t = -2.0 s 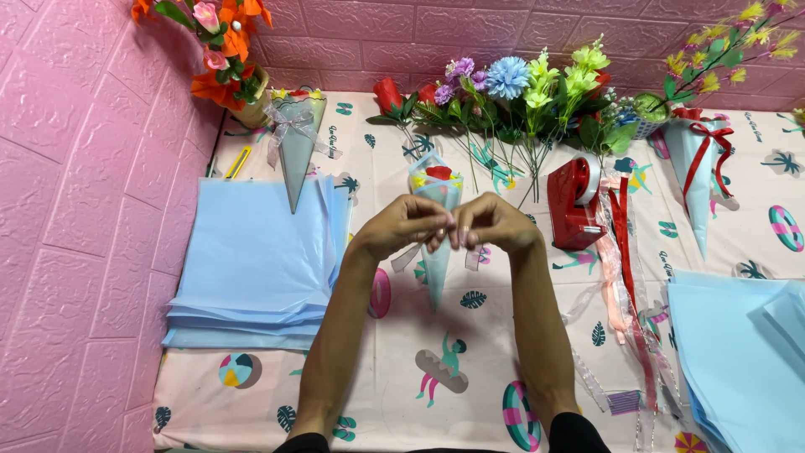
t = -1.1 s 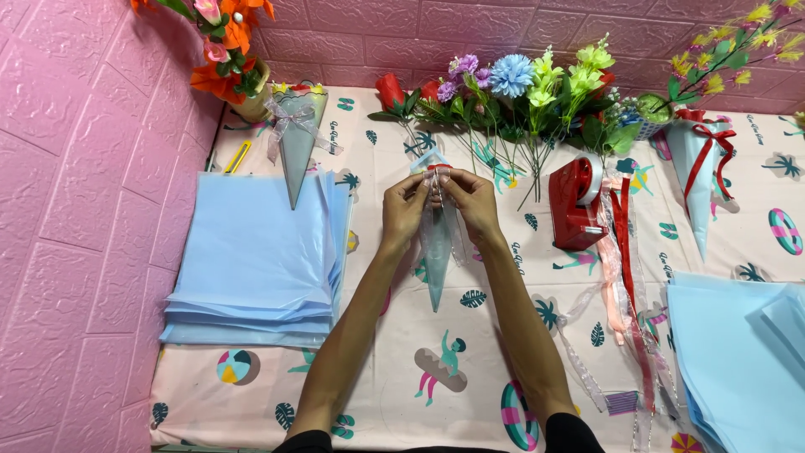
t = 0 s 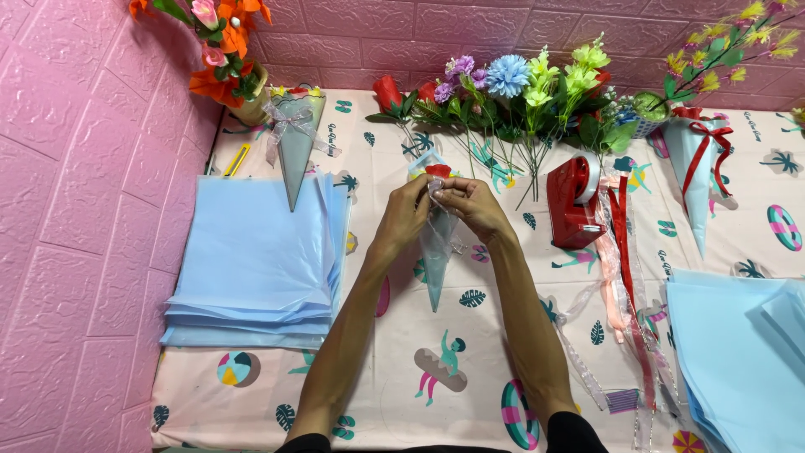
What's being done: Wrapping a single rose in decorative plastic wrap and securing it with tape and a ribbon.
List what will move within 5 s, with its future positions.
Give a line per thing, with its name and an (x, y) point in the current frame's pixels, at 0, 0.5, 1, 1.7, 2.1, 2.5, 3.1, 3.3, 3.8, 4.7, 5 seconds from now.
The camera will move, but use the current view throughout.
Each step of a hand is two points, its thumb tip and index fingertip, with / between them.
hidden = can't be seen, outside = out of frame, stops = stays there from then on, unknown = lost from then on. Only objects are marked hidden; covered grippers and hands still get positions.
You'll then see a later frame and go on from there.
sheer pale pink ribbon: (435, 191) (432, 193) (439, 190) (433, 190) (433, 198) (432, 191) (429, 206) (432, 208) (432, 196) (433, 208) (439, 209)
right hand: (432, 195)/(431, 185) (432, 192)/(433, 189) (440, 181)/(438, 177) (438, 187)/(434, 185) (432, 201)/(435, 192) (430, 190)/(435, 185) (438, 207)/(433, 205) (441, 212)/(437, 211) (431, 195)/(439, 188) (435, 201)/(432, 197) (442, 198)/(441, 195)

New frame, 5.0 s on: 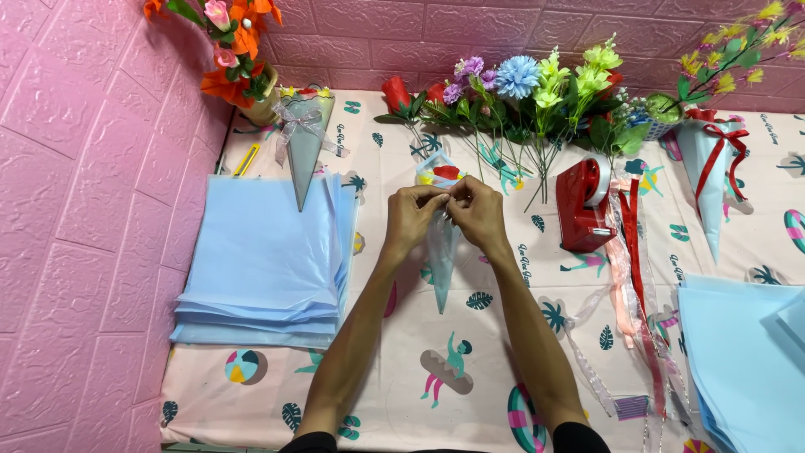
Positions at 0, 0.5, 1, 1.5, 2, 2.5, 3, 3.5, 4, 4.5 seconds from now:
left hand: (446, 196)/(451, 189) (439, 183)/(445, 172) (435, 184)/(441, 191) (435, 180)/(442, 187) (435, 185)/(437, 177) (437, 199)/(447, 187) (430, 194)/(435, 182) (426, 194)/(433, 173) (434, 188)/(441, 178) (431, 184)/(439, 177)
right hand: (450, 200)/(449, 197) (453, 186)/(457, 182) (437, 198)/(442, 193) (442, 199)/(441, 194) (441, 203)/(439, 201) (443, 201)/(439, 195) (461, 180)/(450, 186) (455, 197)/(454, 201) (460, 176)/(441, 176) (440, 208)/(438, 203)

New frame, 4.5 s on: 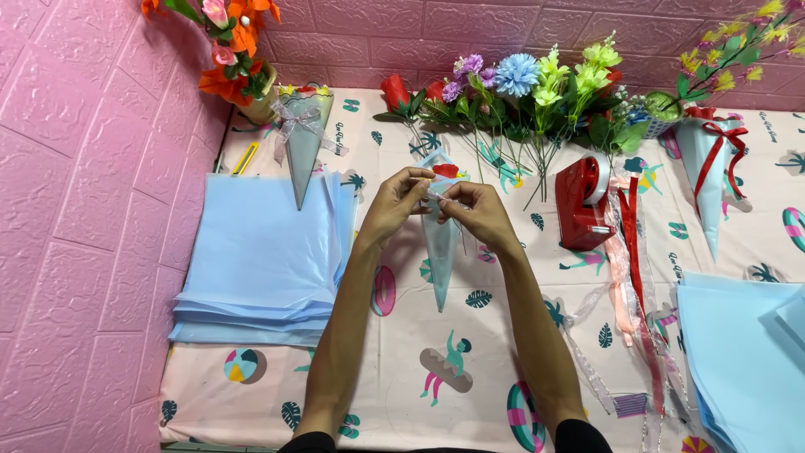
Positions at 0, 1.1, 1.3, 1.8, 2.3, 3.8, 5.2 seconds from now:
sheer pale pink ribbon: (436, 199) (441, 202) (438, 205) (442, 189) (435, 222) (459, 195) (454, 194)
left hand: (430, 182)/(437, 175) (444, 188)/(444, 182) (441, 183)/(440, 175) (443, 194)/(446, 186) (419, 184)/(428, 179) (453, 206)/(452, 198) (453, 220)/(450, 181)
right hand: (439, 205)/(437, 201) (434, 209)/(428, 208) (439, 208)/(430, 215) (455, 185)/(453, 179) (443, 199)/(435, 207) (468, 175)/(467, 176) (451, 190)/(457, 175)

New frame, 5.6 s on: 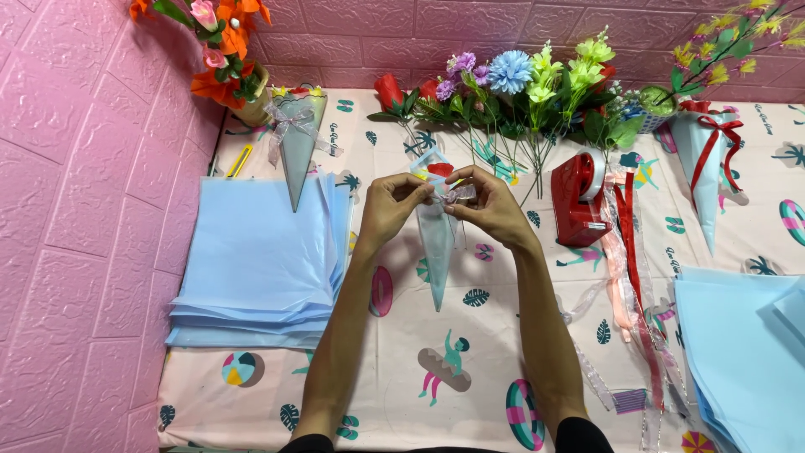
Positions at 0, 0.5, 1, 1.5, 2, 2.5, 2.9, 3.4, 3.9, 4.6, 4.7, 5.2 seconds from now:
sheer pale pink ribbon: (449, 195) (449, 193) (438, 197) (447, 187) (433, 197) (438, 196) (436, 192) (438, 205) (446, 196) (439, 190) stops
left hand: (436, 186)/(437, 186) (444, 206)/(445, 187) (443, 205)/(449, 203) (447, 218)/(448, 175) (441, 205)/(433, 169) (447, 198)/(449, 185) (439, 187)/(437, 183) (440, 207)/(441, 176) (435, 213)/(440, 194) (417, 189)/(422, 182) (415, 188)/(419, 182) (371, 171)/(375, 167)
right hand: (442, 210)/(445, 178) (450, 199)/(452, 185) (450, 189)/(449, 191) (447, 188)/(449, 181) (443, 205)/(441, 188) (458, 179)/(454, 182) (439, 213)/(440, 180) (439, 209)/(435, 197) (455, 196)/(454, 176) (464, 205)/(457, 179) (465, 208)/(458, 181) (512, 220)/(499, 206)

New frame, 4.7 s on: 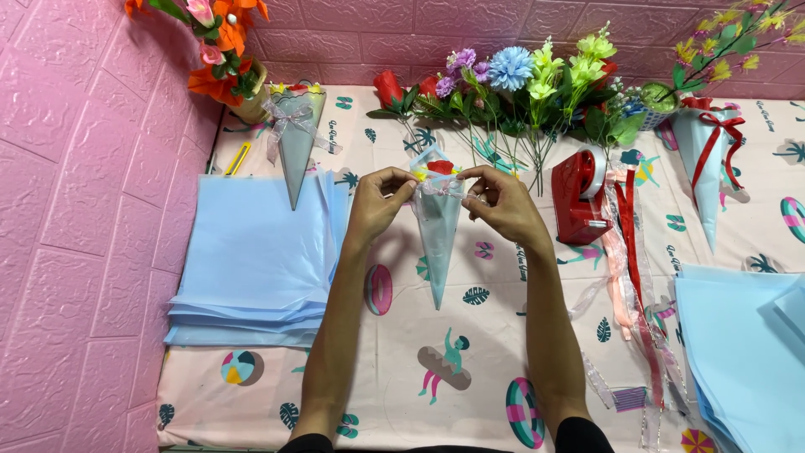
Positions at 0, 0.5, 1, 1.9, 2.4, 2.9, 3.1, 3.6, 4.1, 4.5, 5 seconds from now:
sheer pale pink ribbon: (439, 189) (439, 192) (435, 209) (450, 248) (456, 231) (465, 214) (451, 206) (442, 192) (445, 191) (442, 189) (447, 184)
left hand: (415, 185)/(419, 179) (371, 168)/(375, 164) (394, 194)/(405, 162) (438, 249)/(437, 252) (425, 233)/(422, 237) (424, 186)/(422, 207) (431, 171)/(434, 191) (434, 175)/(442, 177) (441, 178)/(443, 171) (438, 176)/(442, 160) (442, 184)/(445, 161)
right hand: (465, 205)/(458, 178) (513, 217)/(499, 204) (462, 198)/(468, 186) (465, 253)/(465, 264) (497, 237)/(496, 245) (513, 234)/(506, 234) (496, 192)/(498, 202) (462, 174)/(452, 177) (458, 171)/(453, 166) stops

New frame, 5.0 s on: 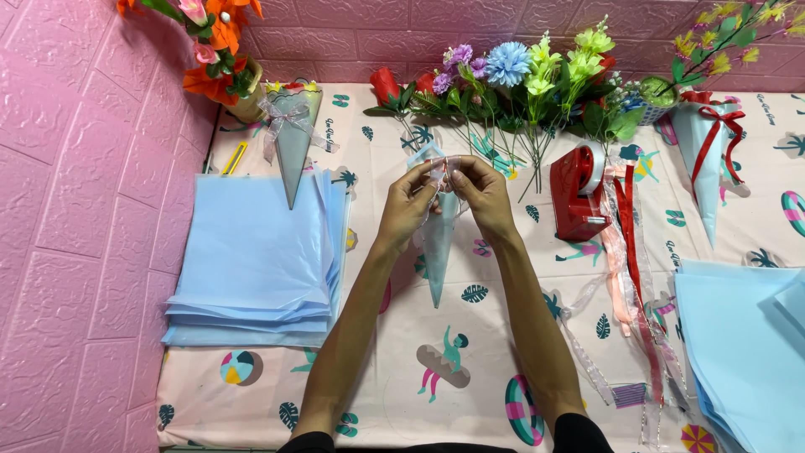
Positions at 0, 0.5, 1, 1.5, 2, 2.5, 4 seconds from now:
left hand: (438, 182)/(441, 159) (429, 187)/(423, 171) (427, 188)/(413, 168) (433, 200)/(429, 183) (438, 191)/(438, 177) (448, 177)/(448, 167) (445, 190)/(448, 184)
right hand: (453, 172)/(445, 162) (446, 177)/(448, 169) (443, 181)/(445, 173) (441, 196)/(441, 186) (451, 178)/(449, 177) (444, 179)/(446, 178) (438, 192)/(442, 187)

